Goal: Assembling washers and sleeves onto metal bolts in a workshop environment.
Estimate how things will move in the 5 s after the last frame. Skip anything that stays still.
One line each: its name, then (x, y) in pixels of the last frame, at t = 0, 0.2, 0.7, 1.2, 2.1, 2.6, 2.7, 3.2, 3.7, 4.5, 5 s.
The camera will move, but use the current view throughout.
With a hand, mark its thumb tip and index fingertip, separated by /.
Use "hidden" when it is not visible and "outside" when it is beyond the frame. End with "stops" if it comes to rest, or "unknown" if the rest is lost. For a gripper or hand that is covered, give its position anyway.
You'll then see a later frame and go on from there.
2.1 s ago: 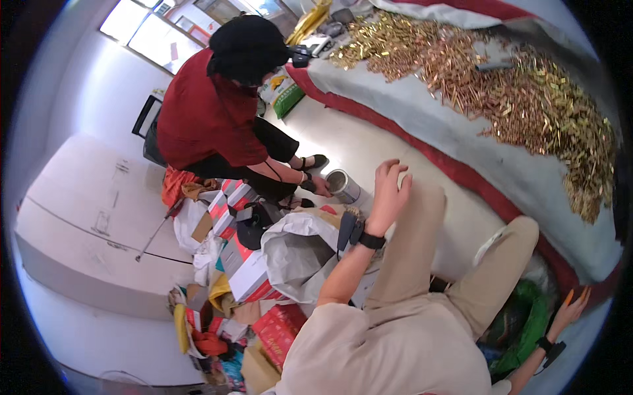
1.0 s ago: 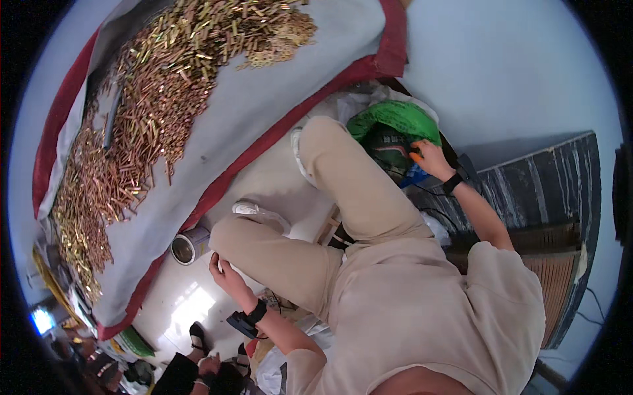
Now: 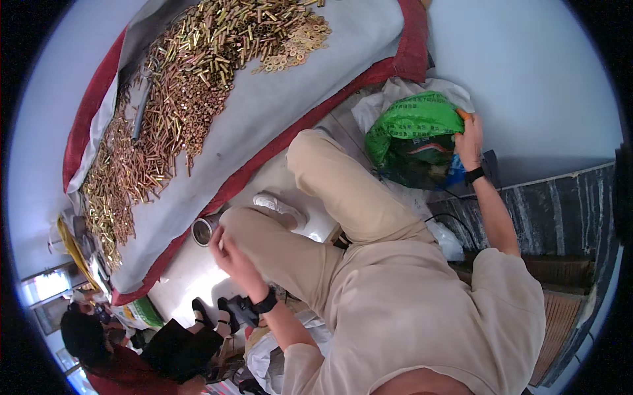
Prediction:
green and white woven sack: (415, 136) (419, 136) (414, 132) (385, 137) (348, 121) (376, 124) (378, 127) (340, 126) (316, 133) (294, 152) (295, 170)
left hand: (225, 236)/(221, 228) (328, 189)/(325, 176) (409, 149)/(387, 113) (357, 129)/(350, 116) (309, 126)/(296, 116) (293, 139)/(284, 136) (273, 139)/(266, 138) (302, 137)/(291, 139) (279, 152)/(263, 141) (272, 176)/(265, 173) (296, 210)/(298, 206)
right hand: (461, 132)/(459, 112) (468, 130)/(465, 108) (473, 130)/(476, 114) (431, 117)/(423, 96) (396, 105)/(386, 105) (415, 111)/(406, 105) (425, 111)/(417, 105) (336, 114)/(330, 109) (310, 142)/(307, 147) (452, 78)/(437, 72) (415, 82)/(406, 82)

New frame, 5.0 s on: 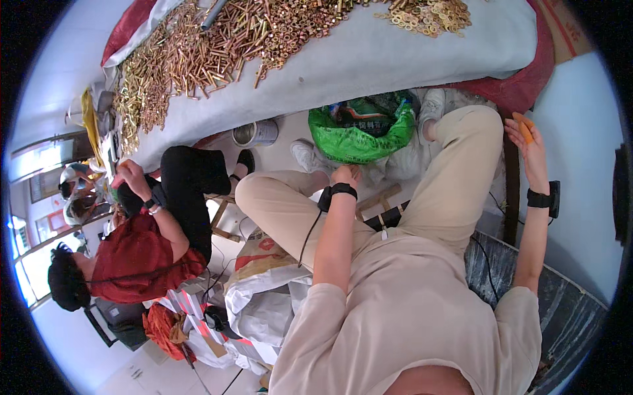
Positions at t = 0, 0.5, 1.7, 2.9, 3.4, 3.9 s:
left hand: (344, 164)/(347, 162) (348, 136)/(345, 143) (366, 143)/(370, 140) (372, 152)/(376, 144) (377, 170)/(380, 167) (365, 161)/(371, 162)
right hand: (523, 123)/(514, 116) (514, 124)/(505, 117) (503, 130)/(495, 126) (540, 190)/(533, 182) (513, 173)/(508, 171) (502, 178)/(494, 173)

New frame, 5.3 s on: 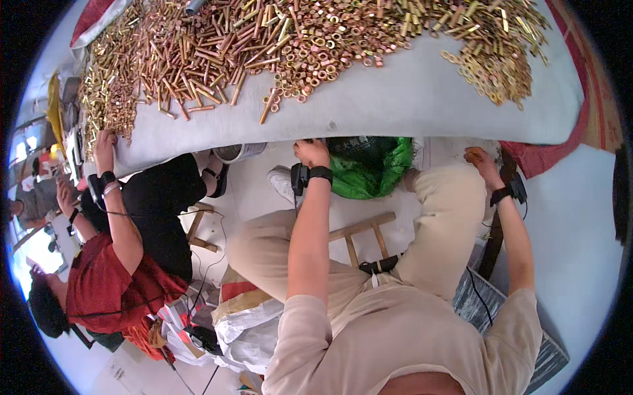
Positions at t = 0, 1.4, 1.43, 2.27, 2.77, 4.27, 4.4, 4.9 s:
green and white woven sack: (368, 166) (357, 180) (357, 180) (375, 166) (370, 167) (381, 177) (370, 174) (371, 166)
left hand: (315, 135)/(302, 139) (302, 147)/(303, 142) (304, 148)/(305, 142) (316, 149)/(313, 141) (323, 136)/(319, 126) (317, 144)/(312, 135) (306, 138)/(301, 124) (312, 151)/(277, 143)
right hand: (468, 154)/(466, 151) (438, 149)/(440, 150) (438, 149)/(439, 148) (448, 130)/(445, 128) (436, 131)/(434, 125) (432, 128)/(431, 120) (432, 126)/(431, 118) (431, 120)/(431, 111)

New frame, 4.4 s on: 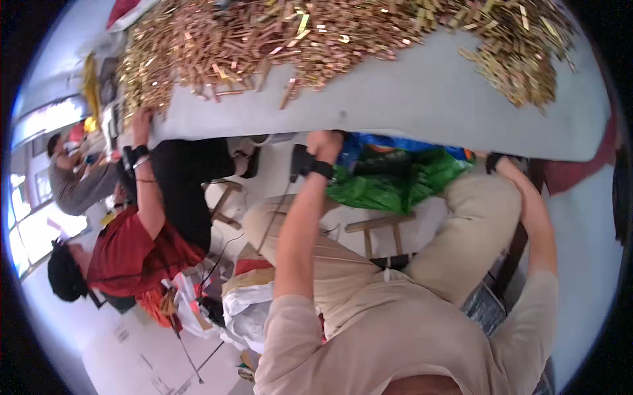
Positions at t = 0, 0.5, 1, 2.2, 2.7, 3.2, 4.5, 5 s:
green and white woven sack: (398, 171) (399, 163) (396, 165) (393, 148) (387, 163) (389, 181) (398, 164) (395, 140)
left hand: (336, 128)/(332, 115) (341, 141)/(308, 131) (341, 160)/(331, 158) (345, 166)/(340, 160) (361, 190)/(358, 184) (377, 172)/(361, 158) (434, 232)/(430, 233) (435, 169)/(437, 172)
right hand: (464, 130)/(464, 122) (463, 124)/(464, 115) (462, 133)/(463, 129) (504, 129)/(492, 124) (510, 166)/(502, 161) (559, 193)/(555, 174) (410, 125)/(414, 111) (426, 180)/(421, 170)

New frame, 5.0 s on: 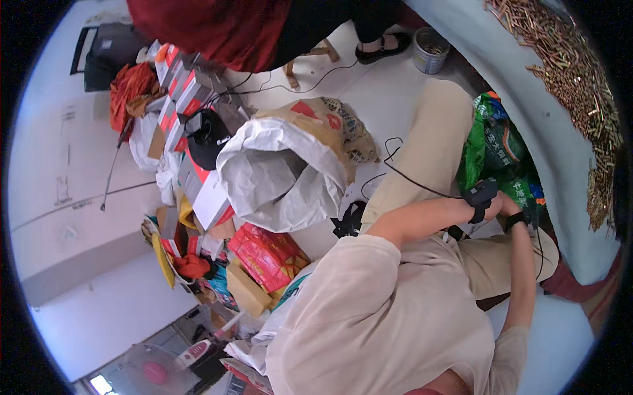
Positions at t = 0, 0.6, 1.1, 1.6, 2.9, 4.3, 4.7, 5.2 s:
copper-colored metal bolt: (532, 73) (532, 73) (532, 73) (532, 73) (532, 73) (538, 124) (539, 143) (539, 151)
left hand: (487, 197)/(486, 200) (485, 204)/(482, 205) (482, 203)/(479, 202) (459, 226)/(455, 224) (511, 184)/(508, 174) (540, 122)/(537, 121) (541, 140)/(538, 140) (542, 148)/(540, 148)

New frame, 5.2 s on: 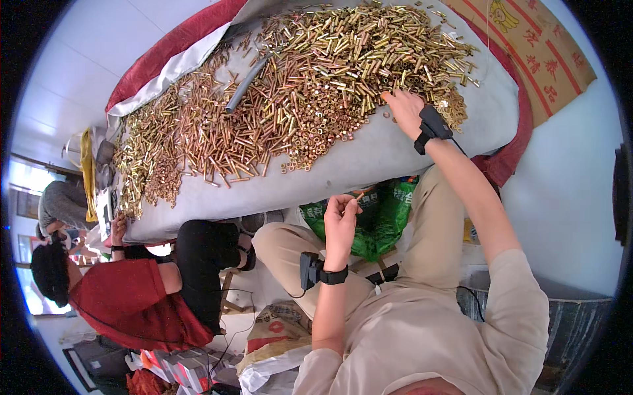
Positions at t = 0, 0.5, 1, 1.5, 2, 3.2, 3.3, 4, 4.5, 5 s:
copper-colored metal bolt: (357, 199) (356, 207) (343, 207) (351, 220) (357, 214) (361, 196) (359, 196) (348, 196) (363, 211) hidden
brass-colored metal sleeve: hidden hidden (378, 160) (374, 196) (361, 208) (361, 195) (360, 195) (349, 196) (363, 208) hidden
small flat washer: hidden hidden hidden hidden hidden (367, 188) (365, 189) (350, 193) (366, 205) hidden
small hex nut: hidden hidden hidden hidden hidden hidden hidden (365, 148) (369, 198) hidden
left hand: (354, 199)/(354, 200) (353, 206)/(353, 206) (346, 202)/(345, 200) (358, 209)/(358, 207) (351, 207)/(360, 204) (360, 196)/(362, 197) (355, 198)/(359, 201) (345, 197)/(348, 200) (358, 208)/(360, 213) (354, 205)/(355, 208)
right hand: (396, 107)/(387, 97) (394, 107)/(387, 100) (387, 158)/(379, 145) (382, 198)/(375, 184) (375, 207)/(364, 189) (375, 192)/(368, 182) (373, 199)/(366, 185) (368, 149)/(368, 146) (376, 198)/(370, 189) (389, 212)/(365, 198)

